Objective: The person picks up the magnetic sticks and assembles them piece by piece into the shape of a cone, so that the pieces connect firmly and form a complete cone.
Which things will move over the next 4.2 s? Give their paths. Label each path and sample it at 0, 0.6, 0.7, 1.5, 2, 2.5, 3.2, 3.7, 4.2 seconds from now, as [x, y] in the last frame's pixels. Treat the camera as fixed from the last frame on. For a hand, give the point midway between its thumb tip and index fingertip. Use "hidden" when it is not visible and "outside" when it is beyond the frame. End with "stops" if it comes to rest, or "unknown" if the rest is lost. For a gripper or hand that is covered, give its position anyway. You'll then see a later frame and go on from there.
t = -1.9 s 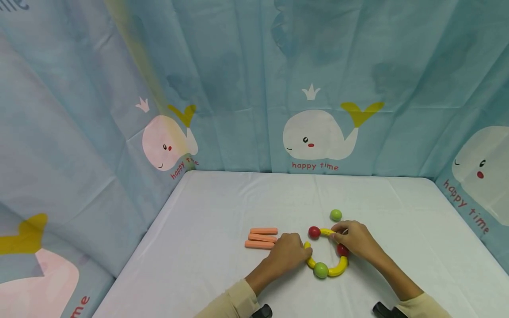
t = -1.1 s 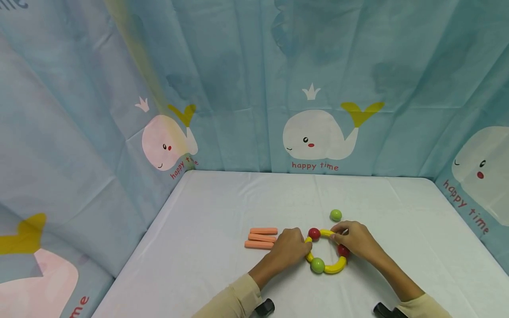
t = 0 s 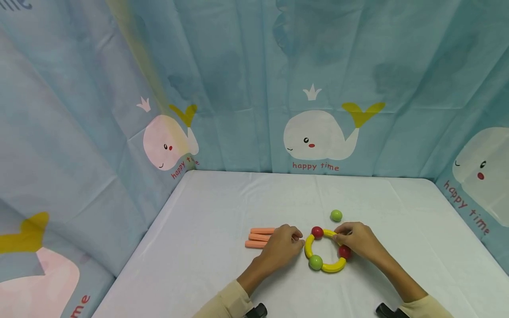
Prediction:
orange magnetic stick: [264, 231] [264, 231] [264, 231] [267, 226] [275, 216] [301, 217] [326, 219] stops
left hand: [298, 243] [267, 228] [264, 228] [263, 228] [274, 218] [299, 218] [325, 223] stops
right hand: [331, 239] [337, 244] [337, 244] [339, 246] [339, 247] [339, 248] [337, 249] [337, 248] [332, 243]

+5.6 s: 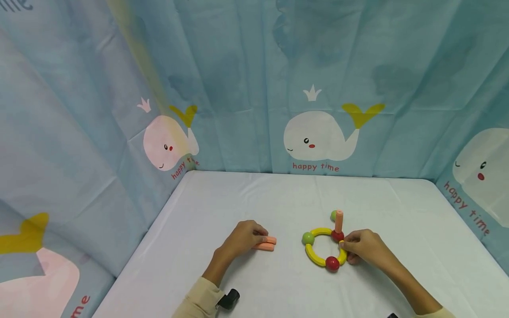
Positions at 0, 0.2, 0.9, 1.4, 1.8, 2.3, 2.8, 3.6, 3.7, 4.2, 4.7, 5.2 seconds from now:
orange magnetic stick: [339, 222] [340, 222] [340, 222] [340, 222] [339, 223] [339, 223] [340, 222] [340, 222] [342, 222] [343, 225] [344, 231] [344, 234]
orange magnetic stick: [266, 239] [265, 240] [271, 223] [299, 220] [311, 225] [314, 227] [315, 227] [316, 226] [316, 226] [316, 221] [318, 218] [321, 217]
left hand: [262, 240] [262, 240] [270, 224] [298, 222] [309, 225] [313, 231] [306, 237] [304, 247] [305, 246] [301, 239] [302, 233] [303, 230]

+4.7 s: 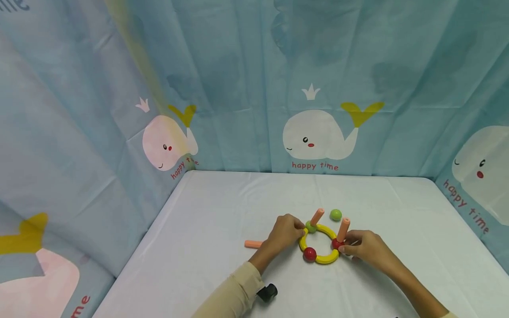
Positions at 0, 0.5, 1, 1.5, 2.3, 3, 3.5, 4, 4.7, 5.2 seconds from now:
orange magnetic stick: [343, 230] [343, 233] [342, 236] [337, 242] stops
orange magnetic stick: [254, 244] [254, 244] [254, 244] [254, 244] [256, 245] [258, 245] [266, 236] [285, 224] [302, 228] [303, 228]
left hand: [301, 232] [302, 229] [303, 227] [305, 225] [288, 228] [254, 249] [263, 242] [286, 229] [303, 232] [303, 234]
right hand: [336, 248] [335, 250] [333, 253] [330, 259] [332, 252] [329, 246] stops

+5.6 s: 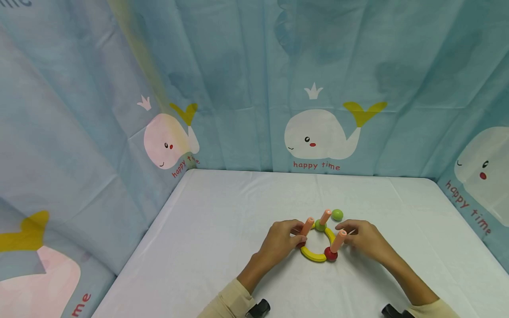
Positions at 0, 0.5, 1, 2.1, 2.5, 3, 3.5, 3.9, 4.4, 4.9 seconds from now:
green magnetic ball: [337, 215] [337, 215] [337, 215] [340, 216] [338, 210] [332, 206] [328, 207] [325, 209] [319, 212] [317, 213]
right hand: [335, 237] [334, 216] [333, 215] [335, 219] [334, 212] [328, 208] [324, 209] [321, 211] [314, 215] [313, 216]

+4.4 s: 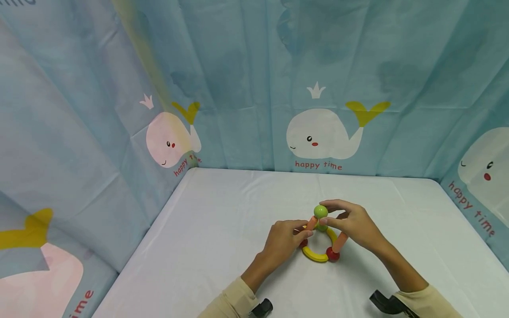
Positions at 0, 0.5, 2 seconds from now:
right hand: [316, 215] [315, 216] [331, 248]

